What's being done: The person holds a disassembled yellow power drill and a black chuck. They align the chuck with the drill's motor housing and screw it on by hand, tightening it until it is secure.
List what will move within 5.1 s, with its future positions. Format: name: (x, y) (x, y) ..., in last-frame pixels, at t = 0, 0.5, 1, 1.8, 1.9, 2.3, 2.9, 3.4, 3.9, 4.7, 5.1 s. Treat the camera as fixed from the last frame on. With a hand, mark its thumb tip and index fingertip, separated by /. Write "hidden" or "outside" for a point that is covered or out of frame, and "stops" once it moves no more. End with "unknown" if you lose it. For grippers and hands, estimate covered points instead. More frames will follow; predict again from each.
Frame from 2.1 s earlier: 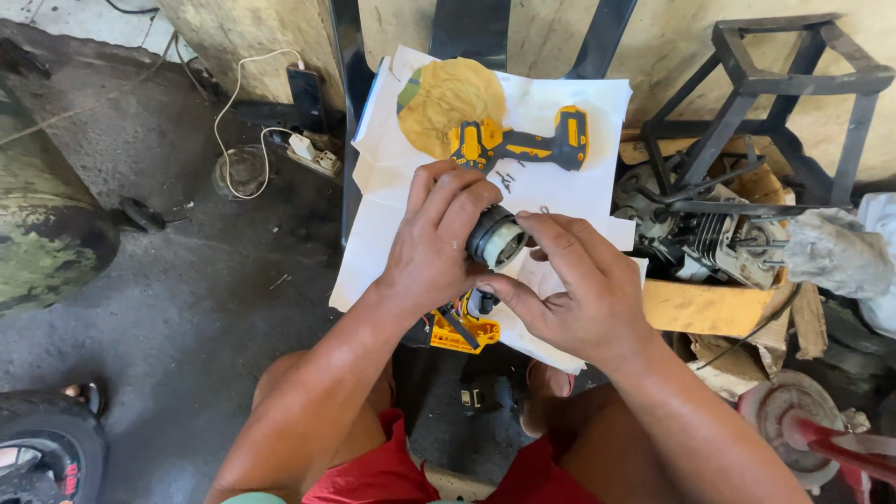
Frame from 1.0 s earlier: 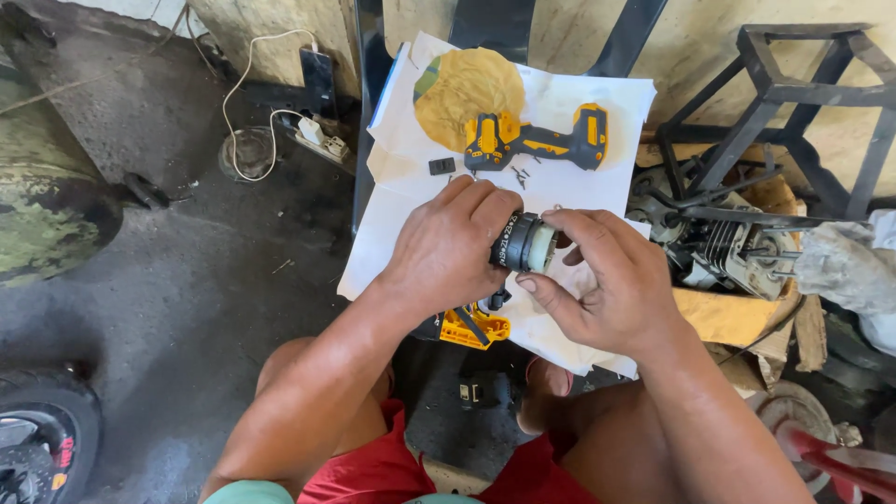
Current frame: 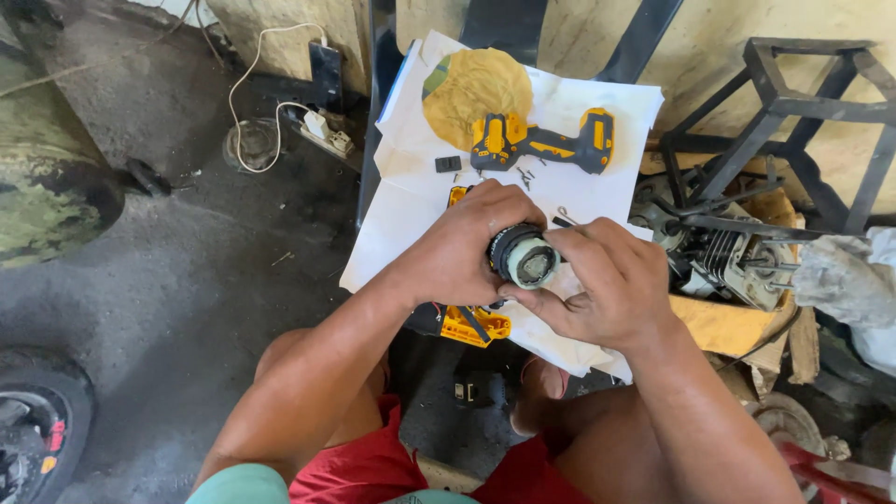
black drill chuck with pale gearbox: (521, 256) (526, 263) (524, 267) (527, 254) (528, 251) (537, 246) (545, 255) (547, 300) (544, 282) (549, 269) (541, 270)
left hand: (532, 299)/(546, 225) (522, 286)/(559, 227) (554, 284)/(557, 229) (545, 254)/(542, 208) (527, 235)/(537, 202) (503, 227)/(528, 202) (555, 288)/(533, 217) (538, 356)/(564, 257) (542, 328)/(554, 235) (528, 232)/(538, 214) (516, 284)/(515, 244)
right hand: (511, 282)/(546, 234) (508, 290)/(560, 256) (502, 292)/(557, 259) (512, 282)/(563, 240) (516, 284)/(565, 235) (528, 276)/(565, 222) (515, 283)/(565, 218) (516, 316)/(544, 264) (513, 301)/(553, 243) (520, 292)/(557, 231) (520, 293)/(540, 234)

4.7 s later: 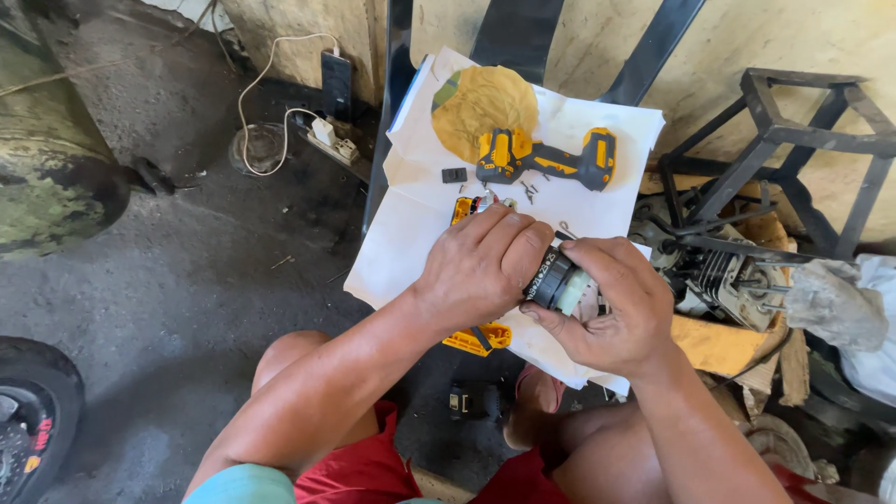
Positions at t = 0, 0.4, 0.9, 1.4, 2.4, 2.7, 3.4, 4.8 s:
black drill chuck with pale gearbox: (554, 281) (545, 283) (555, 254) (562, 270) (548, 277) (551, 273) (555, 285) (545, 282)
left hand: (536, 245)/(545, 229) (520, 296)/(520, 257) (528, 282)/(532, 227) (546, 289)/(532, 249) (546, 325)/(546, 296) (553, 332)/(547, 315) (551, 333)/(551, 313) (515, 303)/(524, 262)
right hand: (526, 303)/(564, 245) (525, 304)/(547, 247) (549, 277)/(566, 240) (542, 305)/(572, 246) (551, 321)/(539, 228) (587, 321)/(564, 230) (560, 315)/(552, 245) (535, 306)/(545, 248)

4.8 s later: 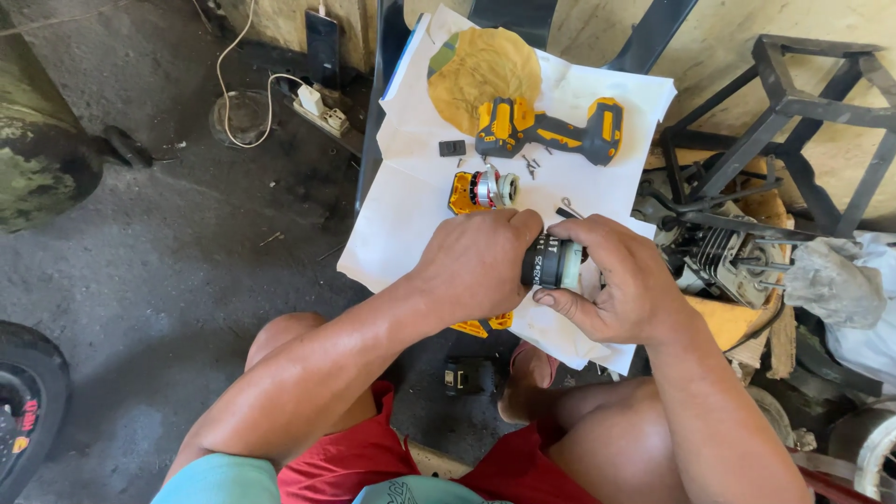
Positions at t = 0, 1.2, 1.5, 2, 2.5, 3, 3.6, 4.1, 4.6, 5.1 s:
black drill chuck with pale gearbox: (550, 262) (551, 279) (558, 282) (565, 280) (578, 283) (549, 279) (563, 286) (569, 283) (542, 266) (564, 276)
left hand: (517, 283)/(527, 241) (515, 293)/(543, 246) (528, 302)/(552, 254) (537, 274)/(553, 241) (552, 250)/(569, 231) (509, 295)/(529, 250) (537, 288)/(546, 250) (540, 265)/(557, 242) (514, 290)/(525, 248) (534, 288)/(542, 251)
right hand: (540, 287)/(552, 226) (535, 302)/(559, 242) (536, 310)/(571, 246) (538, 306)/(581, 248) (547, 308)/(586, 252) (527, 299)/(559, 240) (536, 314)/(572, 253) (542, 311)/(579, 251) (528, 299)/(545, 233) (538, 305)/(570, 241)

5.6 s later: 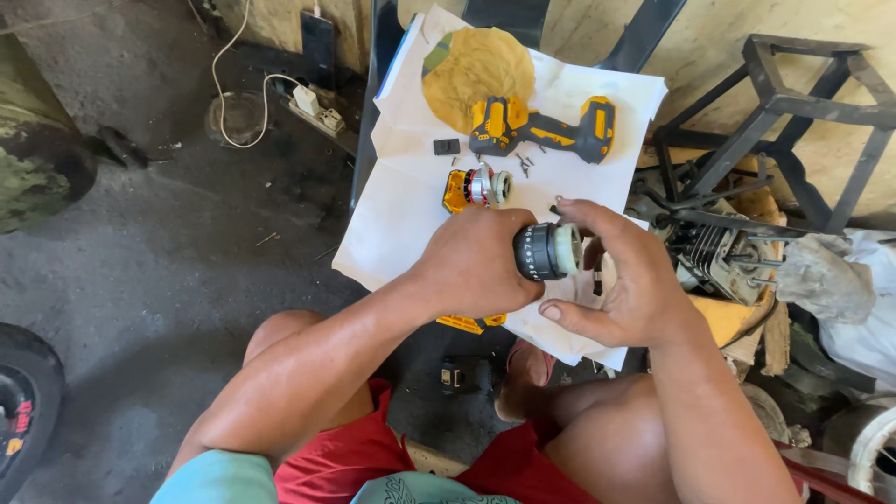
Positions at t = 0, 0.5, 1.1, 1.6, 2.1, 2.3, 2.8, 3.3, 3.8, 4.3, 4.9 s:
black drill chuck with pale gearbox: (543, 251) (553, 261) (559, 277) (563, 258) (548, 297) (555, 292) (565, 263) (558, 259) (538, 242) (547, 247) (557, 241)
left hand: (533, 284)/(533, 242) (542, 280)/(537, 248) (555, 322)/(550, 302) (545, 277)/(543, 253) (539, 328)/(551, 292) (543, 315)/(553, 278) (542, 285)/(557, 242) (527, 280)/(542, 241) (527, 275)/(538, 220) (517, 268)/(536, 216) (533, 252)/(534, 225)
right hand: (545, 304)/(569, 199) (542, 270)/(556, 233) (544, 314)/(544, 251) (538, 262)/(561, 226) (527, 324)/(543, 269) (529, 313)/(552, 263) (542, 291)/(568, 227) (535, 273)/(558, 227) (548, 276)/(551, 213) (547, 282)/(558, 219) (580, 227)/(561, 227)

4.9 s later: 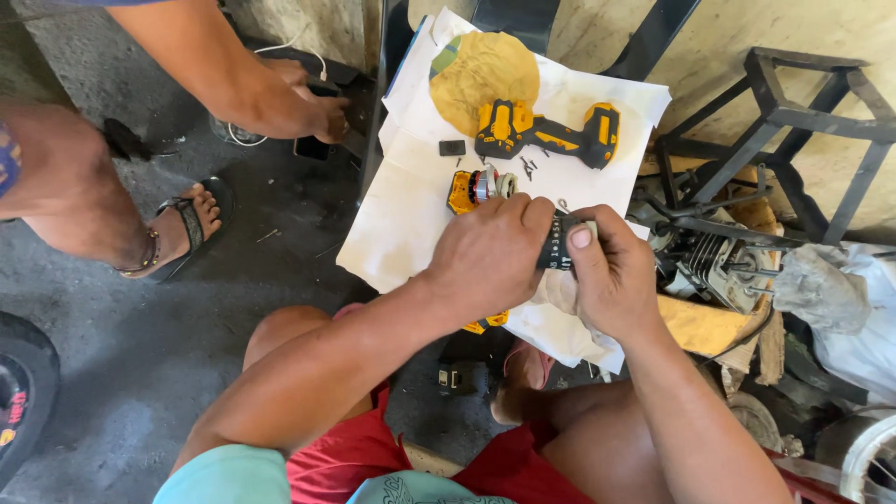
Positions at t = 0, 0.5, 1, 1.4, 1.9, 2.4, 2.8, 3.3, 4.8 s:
black drill chuck with pale gearbox: (559, 242) (579, 265) (575, 276) (566, 233) (571, 242) (568, 257) (571, 247) (560, 275) (599, 255)
left hand: (535, 253)/(537, 225) (546, 286)/(547, 255) (541, 293)/(548, 265) (529, 235)/(532, 227) (533, 248)/(532, 236) (550, 269)/(530, 250) (543, 256)/(531, 242) (538, 297)/(549, 273) (541, 191)/(565, 208)
right hand: (582, 229)/(563, 228) (567, 279)/(583, 238) (559, 288)/(574, 250) (573, 233)/(566, 225) (559, 244)/(567, 224) (544, 266)/(567, 234) (550, 248)/(571, 225) (531, 287)/(565, 250) (604, 287)/(639, 232)

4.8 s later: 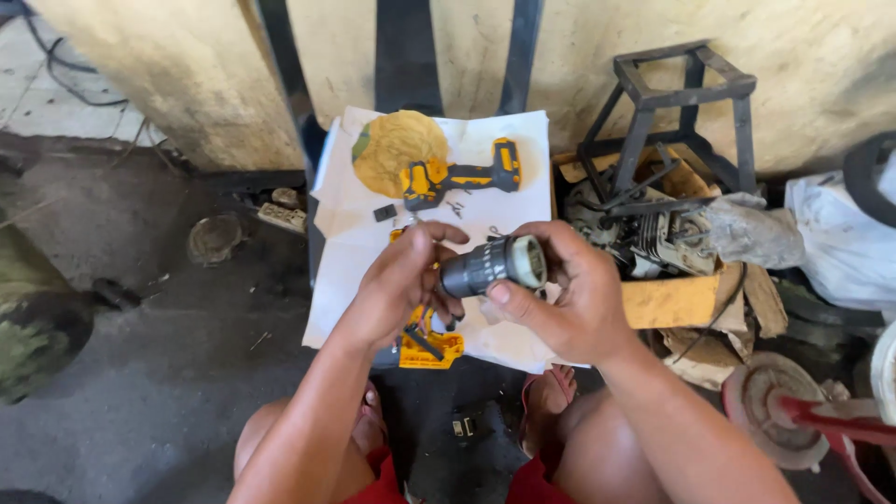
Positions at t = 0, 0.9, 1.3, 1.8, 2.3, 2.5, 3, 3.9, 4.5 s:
black drill chuck with pale gearbox: (490, 266) (485, 268) (467, 273) (465, 277) (468, 276) (470, 276) (469, 277) (476, 279) (479, 280)
left hand: (416, 232)/(464, 237) (478, 297)/(482, 253) (469, 306)/(471, 259) (465, 306)/(462, 254) (479, 311)/(469, 255) (478, 310)/(468, 251) (476, 313)/(467, 250) (484, 313)/(470, 252) (485, 316)/(471, 252)
right hand: (496, 291)/(514, 237) (508, 286)/(517, 234) (529, 268)/(522, 254) (533, 280)/(523, 299) (533, 268)/(526, 285) (526, 277)/(524, 266) (528, 282)/(524, 261) (533, 266)/(515, 283) (537, 272)/(531, 272)

